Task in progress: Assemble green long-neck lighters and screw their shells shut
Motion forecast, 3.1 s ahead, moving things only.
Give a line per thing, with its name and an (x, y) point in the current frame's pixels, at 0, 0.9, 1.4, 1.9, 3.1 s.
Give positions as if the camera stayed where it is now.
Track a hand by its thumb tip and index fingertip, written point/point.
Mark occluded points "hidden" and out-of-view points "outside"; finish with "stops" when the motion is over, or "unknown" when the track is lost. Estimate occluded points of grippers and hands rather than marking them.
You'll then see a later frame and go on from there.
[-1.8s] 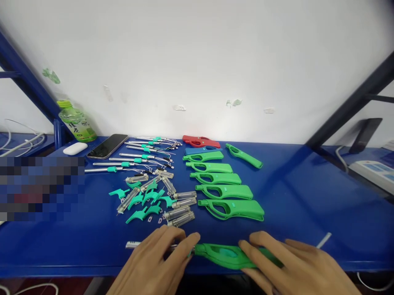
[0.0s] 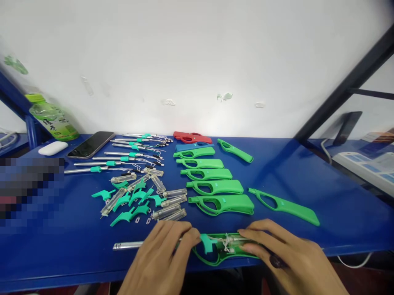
green lighter shell base half: (233, 250) (237, 249) (233, 245) (210, 254) (227, 245)
metal neck tube with teal collar: (174, 243) (173, 242) (171, 243) (164, 245) (167, 242)
teal plastic trigger: (207, 243) (141, 228) stops
clear plastic gas tank: (238, 242) (243, 243) (221, 240) (197, 238) (184, 220)
left hand: (179, 246)/(197, 236) (194, 237)/(215, 238) (214, 249)/(220, 235) (132, 247)/(143, 244) (165, 248)/(185, 229)
right hand: (257, 240)/(238, 235) (274, 249)/(252, 242) unknown

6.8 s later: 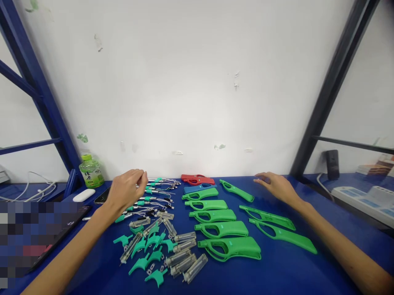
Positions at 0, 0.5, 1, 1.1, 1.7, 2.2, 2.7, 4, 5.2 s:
left hand: (149, 180)/(143, 178) (145, 183)/(142, 177) (140, 182)/(137, 171) (140, 183)/(138, 173) (142, 186)/(140, 176) (145, 183)/(142, 178) (147, 187)/(145, 181) stops
right hand: (256, 181)/(257, 178) (255, 189)/(256, 186) (261, 185)/(261, 181) (263, 184)/(263, 179) (262, 185)/(262, 179) (254, 186)/(255, 181) (253, 191)/(252, 186) stops

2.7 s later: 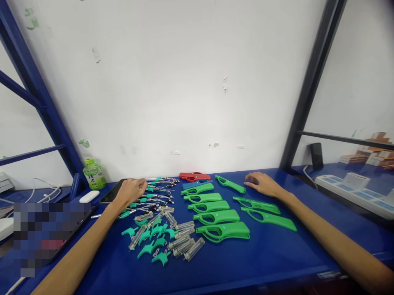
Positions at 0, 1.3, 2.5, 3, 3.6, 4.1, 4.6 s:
left hand: (148, 186)/(146, 180) (148, 187)/(146, 181) (146, 187)/(144, 183) (145, 187)/(141, 185) (143, 186)/(138, 187) (144, 185)/(139, 187) (143, 181)/(142, 187)
right hand: (245, 184)/(245, 179) (245, 184)/(244, 179) (245, 183)/(245, 179) (246, 182)/(246, 178) (247, 183)/(247, 180) (247, 202)/(248, 199) (247, 198)/(247, 195)

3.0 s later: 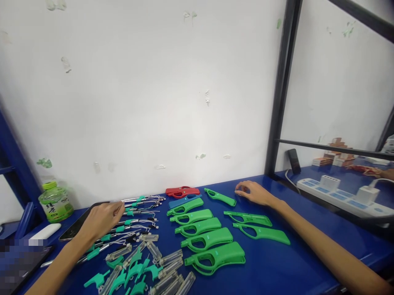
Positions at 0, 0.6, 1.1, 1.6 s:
right hand: (236, 193)/(236, 189) (237, 194)/(237, 191) (239, 215)/(240, 212) (238, 211)/(238, 208)

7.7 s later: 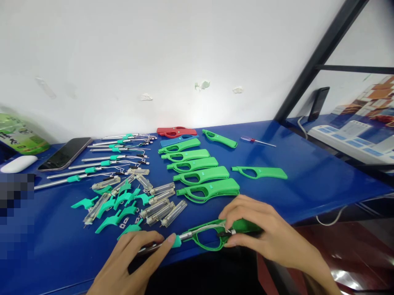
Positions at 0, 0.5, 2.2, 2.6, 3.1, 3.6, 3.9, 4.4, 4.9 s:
teal plastic trigger: (132, 228) (132, 228) (200, 236) (208, 233) (212, 232) (213, 232) (213, 230) (212, 227) (211, 226)
right hand: (224, 243)/(227, 233) (223, 240)/(231, 231) (226, 224)/(227, 225) stops

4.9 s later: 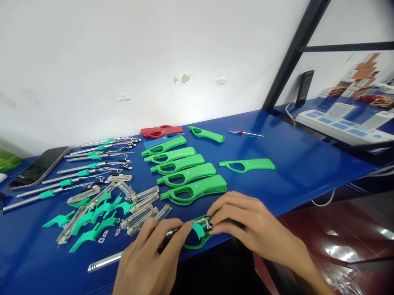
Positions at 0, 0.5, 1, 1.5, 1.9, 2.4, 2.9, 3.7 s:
green lighter shell base half: (214, 226) (213, 227) (211, 228) (213, 229) (210, 231) (210, 229) (208, 225) (204, 228)
metal neck tube with teal collar: (157, 242) (155, 242) (148, 245) (149, 243) (150, 243) (150, 243) (149, 243) (145, 248)
left hand: (167, 236)/(188, 223) (182, 249)/(193, 231) (192, 241)/(195, 229) (189, 248)/(194, 228) (154, 250)/(172, 228) (155, 253)/(171, 236) (156, 245)/(168, 230) (112, 231)/(123, 227)
right hand: (211, 229)/(212, 230) (212, 232)/(213, 234) (213, 232)/(211, 234) (216, 240)/(212, 232) (216, 237)/(210, 224) (224, 230)/(219, 218) (233, 217)/(222, 210) (214, 214)/(206, 214)

